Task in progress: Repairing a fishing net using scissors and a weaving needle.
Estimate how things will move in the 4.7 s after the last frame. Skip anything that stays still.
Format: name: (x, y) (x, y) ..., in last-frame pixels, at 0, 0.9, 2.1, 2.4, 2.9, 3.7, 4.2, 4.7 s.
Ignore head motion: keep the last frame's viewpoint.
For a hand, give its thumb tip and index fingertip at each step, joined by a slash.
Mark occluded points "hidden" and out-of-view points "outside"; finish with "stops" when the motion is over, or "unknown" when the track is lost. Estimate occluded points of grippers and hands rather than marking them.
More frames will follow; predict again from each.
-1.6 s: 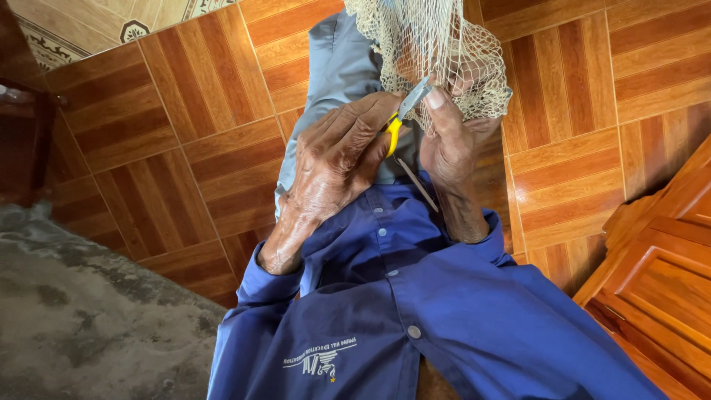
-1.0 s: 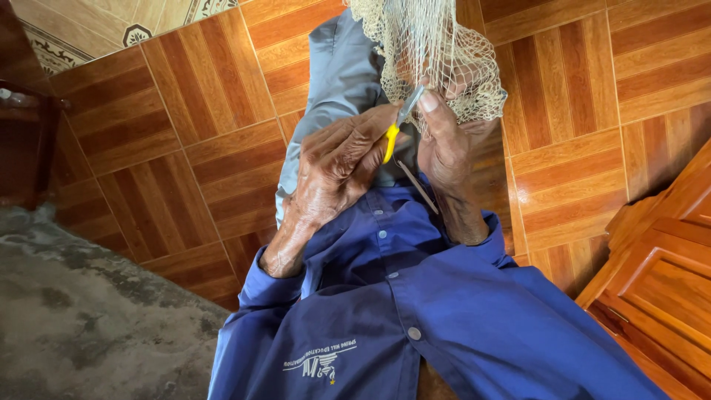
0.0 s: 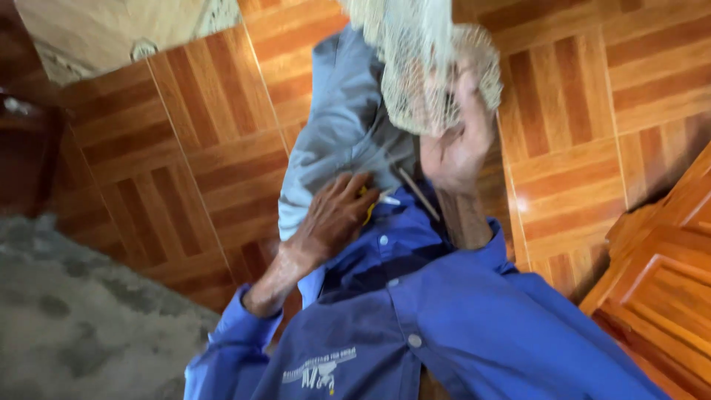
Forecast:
yellow-handled scissors: (372, 202) (350, 206) stops
cream fishing net: (431, 61) (439, 73) (440, 81) (441, 81) (438, 80) (435, 60) (433, 82) (427, 78)
left hand: (368, 210)/(377, 199) (369, 144)/(363, 153) (360, 134)/(362, 134) (345, 117)/(343, 116) (379, 149)/(359, 154) (351, 139)/(357, 146) (351, 140)/(351, 144) (343, 138)/(356, 137)
right hand: (469, 88)/(468, 56) (471, 71)/(468, 48) (473, 75)/(470, 56) (473, 77)/(469, 59) (468, 77)/(464, 66) (474, 83)/(467, 57) (473, 90)/(469, 62) (455, 95)/(453, 80)

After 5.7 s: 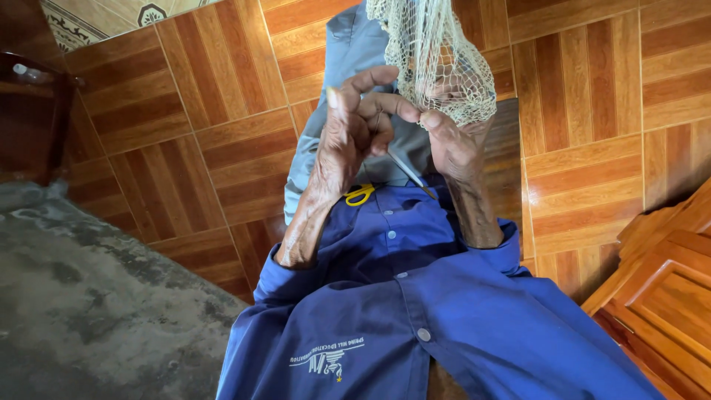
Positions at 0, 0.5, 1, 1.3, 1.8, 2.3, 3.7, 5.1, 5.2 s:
cream fishing net: (439, 64) (444, 71) (443, 67) (437, 58) (448, 64) (444, 69) (445, 67) (451, 31) (448, 25)
weaving needle wound with white twine: (409, 171) (411, 173) (409, 172) (409, 171) (411, 171) (407, 172) (411, 170) (416, 140) (408, 136)
left hand: (332, 92)/(396, 75) (389, 84)/(411, 45) (352, 52)/(415, 71) (393, 102)/(404, 98) (367, 121)/(412, 65) (363, 114)/(380, 31) (395, 51)/(426, 67) (416, 78)/(418, 71) (396, 80)/(399, 76)
right hand: (432, 121)/(454, 91) (413, 120)/(412, 106) (417, 105)/(421, 92) (427, 103)/(433, 84) (415, 123)/(409, 102) (416, 125)/(410, 117) (421, 115)/(438, 90) (480, 97)/(478, 55) (489, 96)/(484, 52)

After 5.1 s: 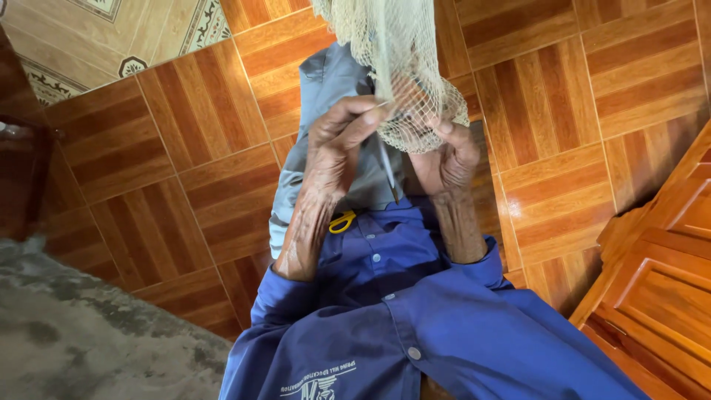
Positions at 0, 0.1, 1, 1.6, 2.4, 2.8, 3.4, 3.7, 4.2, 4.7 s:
cream fishing net: (405, 72) (402, 68) (406, 65) (399, 67) (395, 51) stops
weaving needle wound with white twine: (388, 168) (380, 165) (372, 188) (380, 191) (395, 195) (396, 194) (395, 195) (394, 194) (393, 193) (383, 190)
left hand: (378, 115)/(380, 109) (360, 118)/(363, 114) (376, 157)/(376, 152) (380, 156)/(381, 152) (377, 158)/(378, 157) (377, 160)/(376, 158) (377, 160)/(377, 158) (376, 158)/(376, 158) (376, 160)/(375, 159) (361, 171)/(363, 160)
right hand: (440, 126)/(433, 90) (448, 125)/(439, 87) (485, 113)/(470, 83) (461, 107)/(462, 76) (435, 111)/(434, 109) (432, 109)/(430, 108) (432, 113)/(431, 103) (432, 112)/(429, 111) (435, 109)/(430, 106) (436, 115)/(441, 108)

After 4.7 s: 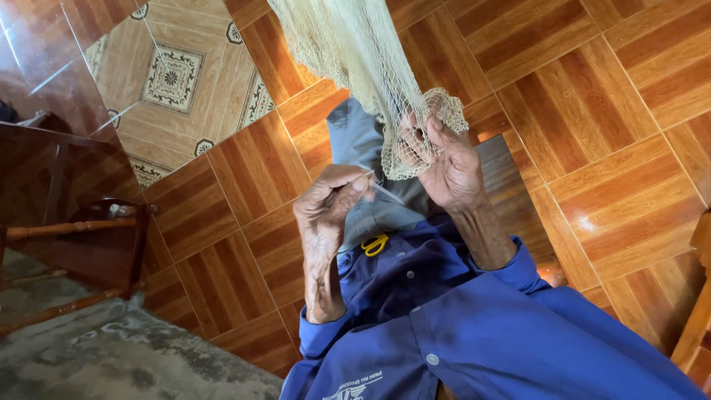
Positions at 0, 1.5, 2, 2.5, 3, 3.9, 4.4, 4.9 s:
cream fishing net: (386, 84) (401, 84) (398, 86) (402, 82) (401, 83) (403, 84) (392, 91) (403, 84)
weaving needle wound with white twine: (390, 196) hidden hidden (379, 168) (374, 172) (386, 158) (384, 170) (384, 174)
left hand: (369, 182)/(370, 173) (388, 130)/(394, 119) (383, 131)/(388, 118) (389, 137)/(391, 127) (388, 128)/(389, 112) stops
right hand: (430, 129)/(431, 121) (431, 120)/(436, 103) (434, 112)/(433, 103) (437, 113)/(435, 98) (436, 118)/(449, 91) (441, 113)/(444, 100) (419, 123)/(416, 107) (435, 125)/(438, 116)

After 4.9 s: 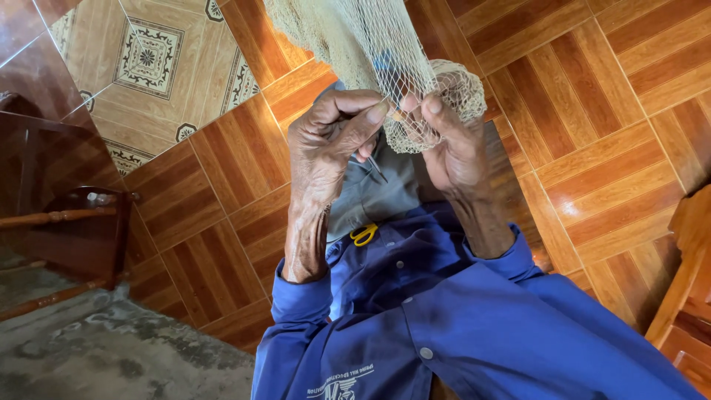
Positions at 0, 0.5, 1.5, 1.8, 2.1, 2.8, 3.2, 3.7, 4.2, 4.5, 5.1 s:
left hand: (380, 113)/(379, 103) (383, 115)/(385, 100) (387, 110)/(394, 103) (385, 109)/(392, 101) (387, 109)/(394, 98) (394, 105)/(400, 97) (392, 106)/(396, 105) (384, 113)/(394, 116) (391, 108)/(393, 113) (384, 111)/(387, 123) (388, 105)/(391, 118)
right hand: (428, 113)/(431, 104) (424, 106)/(427, 99) (422, 116)/(437, 94) (420, 118)/(441, 89) (418, 112)/(449, 78) (417, 114)/(432, 101) (417, 116)/(435, 91) (425, 115)/(430, 105) (420, 115)/(436, 85) (419, 115)/(434, 88) (417, 114)/(428, 91)

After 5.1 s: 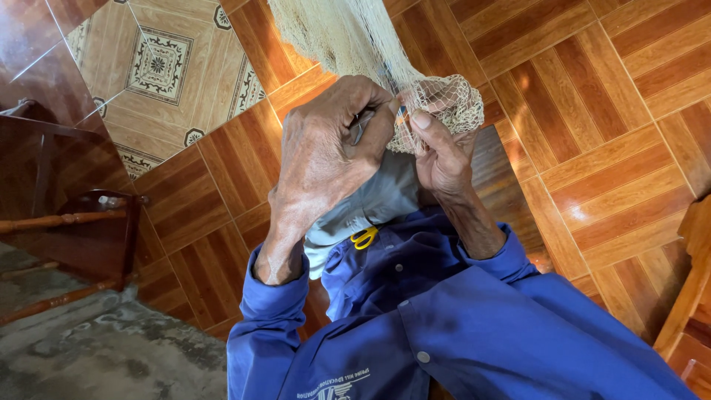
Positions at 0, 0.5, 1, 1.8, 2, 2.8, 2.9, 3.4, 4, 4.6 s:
cream fishing net: (400, 71) (423, 96) (438, 106) (416, 97) (416, 99) (423, 98) (425, 99) (426, 100) (426, 101) (433, 105)
weaving needle wound with white twine: hidden (378, 162) (391, 135) (424, 119) (423, 117) (428, 115) (428, 116) stops
left hand: (385, 106)/(387, 119) (363, 72)/(372, 68) (361, 72)/(380, 64) (307, 167)/(315, 169) (303, 172)/(311, 174) (275, 182)/(284, 179) (269, 185)/(276, 181) (248, 191)/(255, 180) (377, 181)/(362, 167) (376, 174)/(374, 167)
right hand: (416, 116)/(427, 93) (438, 137)/(464, 92) (416, 117)/(421, 117) (458, 97)/(453, 77) (455, 96)/(451, 81) (459, 97)/(452, 88) (457, 100)/(459, 85) (457, 105)/(466, 91) (471, 135)/(454, 97) (471, 130)/(456, 99)

